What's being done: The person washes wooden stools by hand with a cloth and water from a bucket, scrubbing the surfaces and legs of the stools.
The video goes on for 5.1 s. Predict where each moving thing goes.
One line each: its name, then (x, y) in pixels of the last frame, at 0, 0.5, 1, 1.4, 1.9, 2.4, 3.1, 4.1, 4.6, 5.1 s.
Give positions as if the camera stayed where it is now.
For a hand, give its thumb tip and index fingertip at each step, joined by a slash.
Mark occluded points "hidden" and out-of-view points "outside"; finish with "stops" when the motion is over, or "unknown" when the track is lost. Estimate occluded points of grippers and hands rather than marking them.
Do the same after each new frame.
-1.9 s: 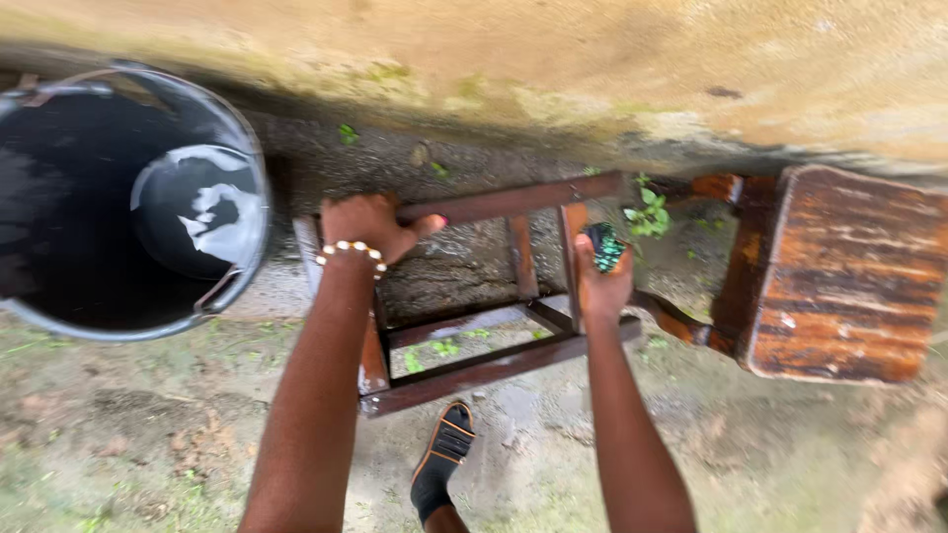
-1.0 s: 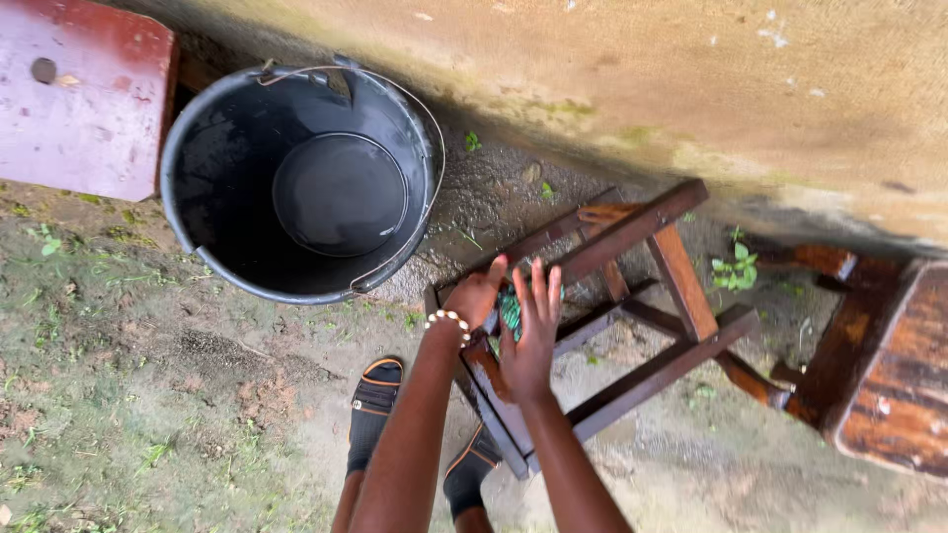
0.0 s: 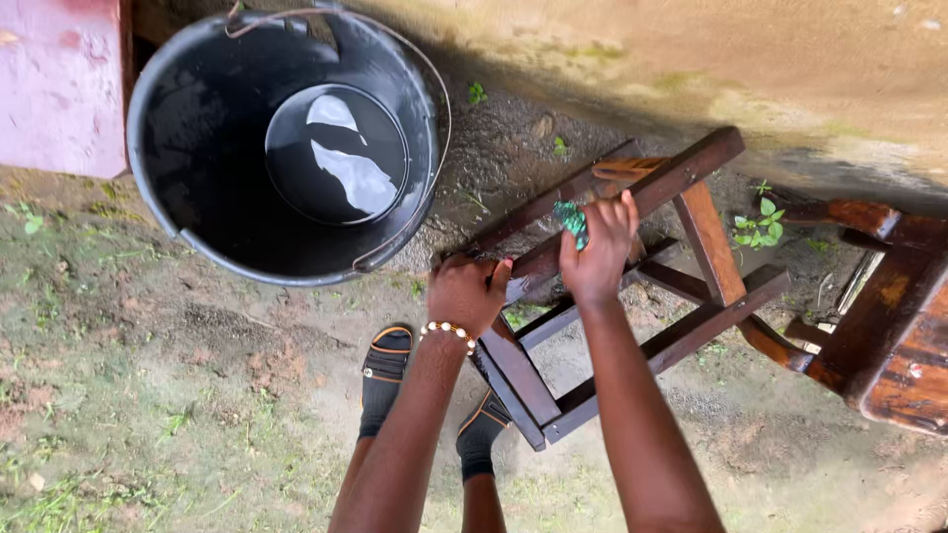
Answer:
dark wooden stool with straight legs: (600, 293) (597, 301) (570, 289) (592, 289) (612, 281) (642, 286) (657, 307) (628, 308) stops
green patterned cloth: (572, 221) (485, 291) (592, 193) (467, 281) (650, 152) (532, 327) (691, 417) (646, 399) (776, 319) (786, 279)
left hand: (506, 269)/(493, 277) (436, 265)/(461, 270) (426, 267)/(443, 267) (429, 262)/(436, 267) (442, 248)/(450, 264) (496, 253)/(472, 272) (598, 285)/(546, 261) (572, 277)/(544, 256) stops
right hand: (572, 226)/(583, 205) (486, 291)/(486, 272) (593, 209)/(593, 183) (475, 291)/(473, 267) (647, 165)/(664, 146) (516, 331)/(509, 308) (697, 418)/(702, 403) (621, 406)/(693, 398) (758, 313)/(833, 315) (771, 279)/(767, 283)

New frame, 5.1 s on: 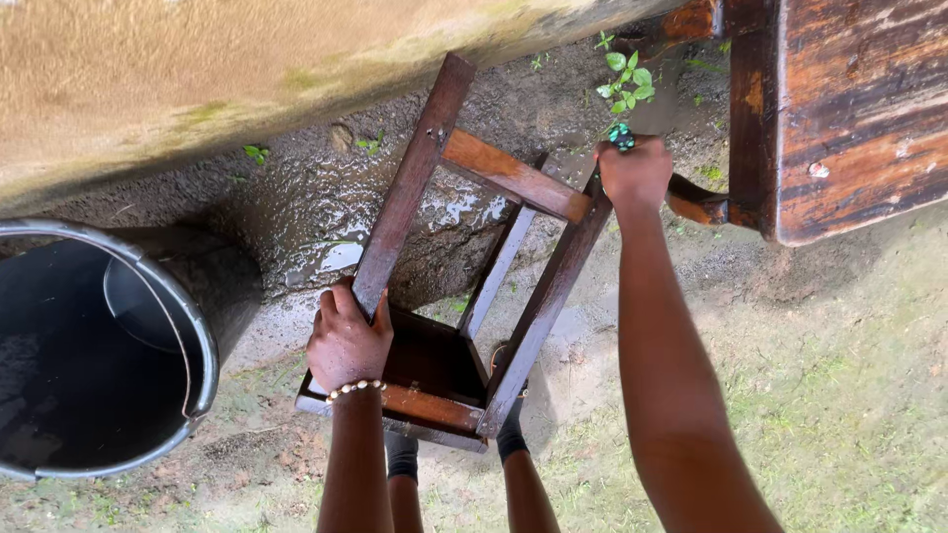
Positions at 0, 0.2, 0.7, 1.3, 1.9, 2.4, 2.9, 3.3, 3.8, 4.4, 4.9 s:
dark wooden stool with straight legs: (459, 274) (462, 273) (459, 267) (461, 268) (461, 265) (462, 273) (465, 270) (472, 264) (476, 260) (464, 248) (459, 255)
green patterned cloth: (621, 139) (605, 175) (621, 115) (605, 166) (496, 360) (541, 298) (470, 433) (480, 423) (525, 403) (395, 389) (457, 399)
right hand: (604, 150)/(610, 154) (597, 184)/(632, 145) (607, 136)/(636, 131) (601, 184)/(635, 139) (494, 359)/(500, 323) (517, 303)/(573, 273) (468, 434)/(468, 395) (469, 428)/(472, 397) (512, 410)/(518, 378) (412, 400)/(395, 366) (482, 396)/(453, 371)

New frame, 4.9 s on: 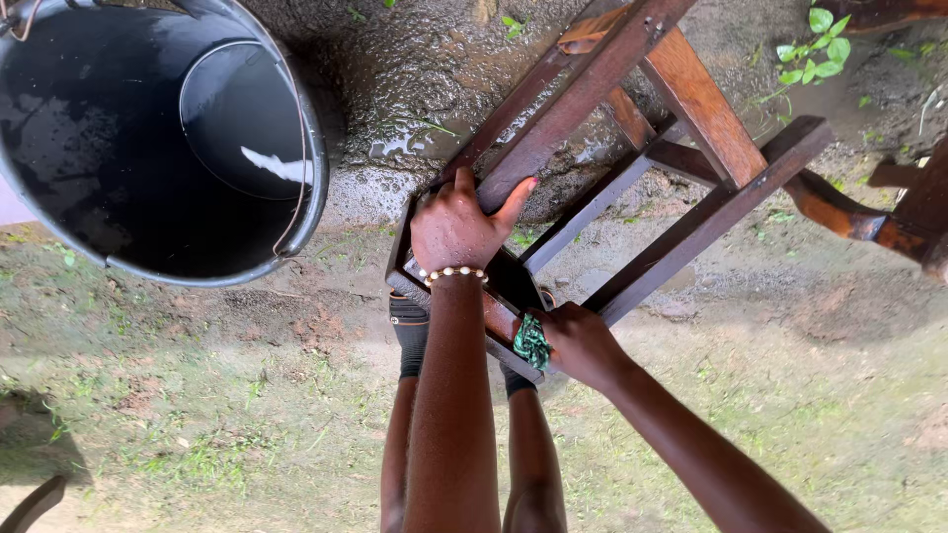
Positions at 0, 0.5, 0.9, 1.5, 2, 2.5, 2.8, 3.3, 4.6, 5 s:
green patterned cloth: (532, 341) (535, 343) (486, 284) (528, 271) (419, 224) (256, 133) (325, 174) hidden (434, 323) (451, 308)
left hand: (533, 184)/(465, 193) (529, 183)/(462, 189) (537, 188)/(473, 200) (474, 232)/(440, 232) (271, 208)/(275, 208) (222, 217)/(222, 224) (229, 202)/(232, 212) (225, 200)/(228, 214) (468, 202)/(485, 151) (470, 203)/(477, 177)
right hand: (557, 345)/(538, 311) (551, 348)/(531, 313) (478, 289)/(489, 288) (517, 264)/(530, 229) (396, 160)/(428, 220) (278, 160)/(246, 113) (329, 181)/(326, 150) (323, 180)/(321, 153) (433, 264)/(407, 267) (461, 254)/(436, 256)

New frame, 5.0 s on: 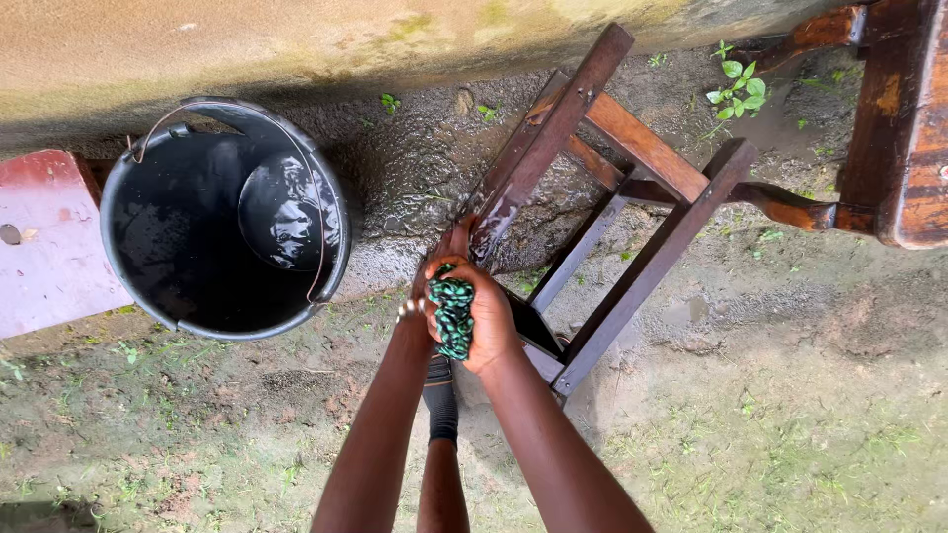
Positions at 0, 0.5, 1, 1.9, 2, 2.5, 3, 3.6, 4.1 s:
dark wooden stool with straight legs: (578, 222) (567, 220) (568, 224) (558, 231) (560, 231) (557, 225) (557, 236) (561, 235) (558, 228)
green patterned cloth: (450, 314) (441, 303) (505, 241) (453, 210) (469, 209) (468, 198) (460, 193) (451, 221) (524, 86)
left hand: (461, 247)/(462, 225) (471, 234)/(483, 183) (524, 184)/(520, 155) (539, 158)/(535, 119) (537, 172)/(535, 127) (468, 269)/(449, 233) (473, 261)/(443, 242) (464, 270)/(434, 246) (471, 247)/(434, 248)
right hand: (453, 271)/(434, 275) (447, 252)/(433, 267) (518, 186)/(497, 198) (432, 197)/(437, 204) (448, 193)/(453, 180) (435, 180)/(442, 200) (465, 186)/(444, 176) (456, 214)/(449, 199) (527, 87)/(524, 75)

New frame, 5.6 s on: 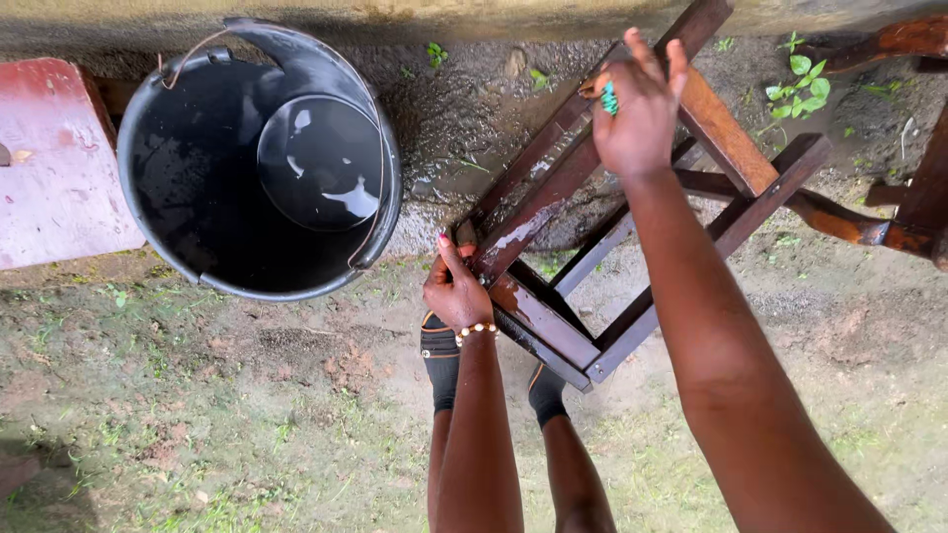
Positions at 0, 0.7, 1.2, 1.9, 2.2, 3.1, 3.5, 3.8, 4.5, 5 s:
dark wooden stool with straight legs: (622, 207) (635, 207) (636, 212) (637, 223) (631, 218) (627, 222) (638, 207) (622, 212) (622, 211) (661, 266)
green patterned cloth: (609, 98) (581, 158) (678, 89) (731, 178) (729, 200) (750, 207) (775, 194) (634, 337) (616, 346) (640, 383)
left hand: (444, 239)/(467, 247) (456, 231)/(463, 254) (532, 237)/(499, 217) (535, 246)/(502, 225) (534, 247)/(502, 226) (534, 246)/(503, 223) (537, 243)/(501, 220) (530, 244)/(491, 227) (540, 253)/(501, 212) (679, 338)/(651, 308)
right hand: (599, 93)/(595, 92) (571, 140)/(566, 139) (680, 73)/(689, 48) (746, 144)/(751, 148) (739, 197)/(760, 158) (756, 190)/(780, 192) (783, 172)/(792, 184) (620, 328)/(645, 320) (627, 327)/(607, 324) (629, 386)/(625, 357)

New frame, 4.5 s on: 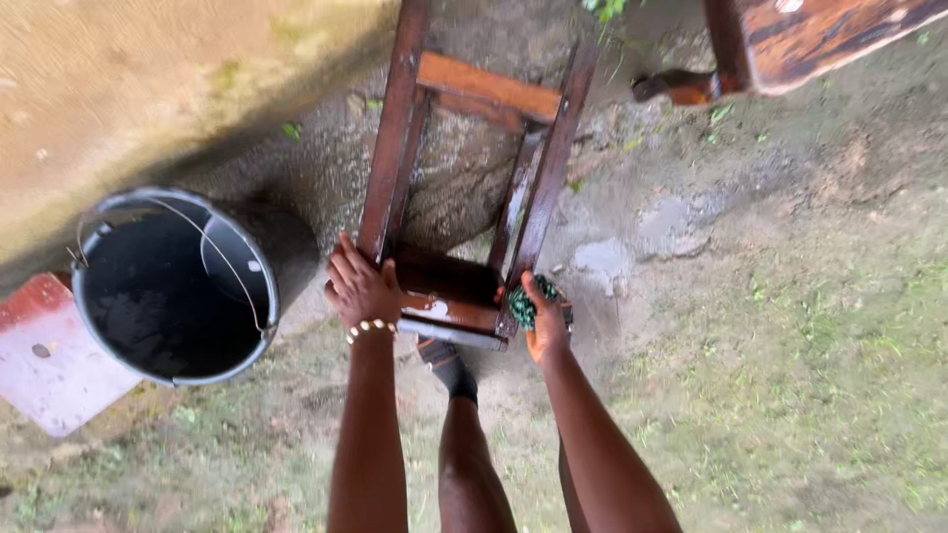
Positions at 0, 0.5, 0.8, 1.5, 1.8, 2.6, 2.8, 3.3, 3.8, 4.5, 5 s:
dark wooden stool with straight legs: (462, 185) (485, 223) (513, 233) (474, 211) (459, 187) (463, 196) (469, 195) stops
green patterned cloth: (529, 302) (519, 332) (499, 355) (404, 270) (315, 241) (388, 124) (442, 29) (487, 55) (502, 121) (504, 90) (503, 104)
left hand: (397, 254)/(343, 237) (519, 280)/(508, 260) (496, 296)/(492, 254) (393, 191)/(387, 185) (394, 198)/(361, 183) (376, 239)/(334, 248) (376, 231)/(334, 252) (381, 228)/(341, 253) (380, 232)/(337, 253) (372, 229)/(333, 250) (377, 229)/(341, 255)
right hand: (527, 282)/(518, 285) (502, 339)/(503, 313) (477, 354)/(494, 308) (367, 264)/(376, 277) (283, 230)/(304, 231) (397, 131)/(375, 86) (443, 42)/outside (486, 73)/(497, 49) (515, 138)/(499, 78) (479, 120)/(498, 58) (495, 137)/(498, 116)

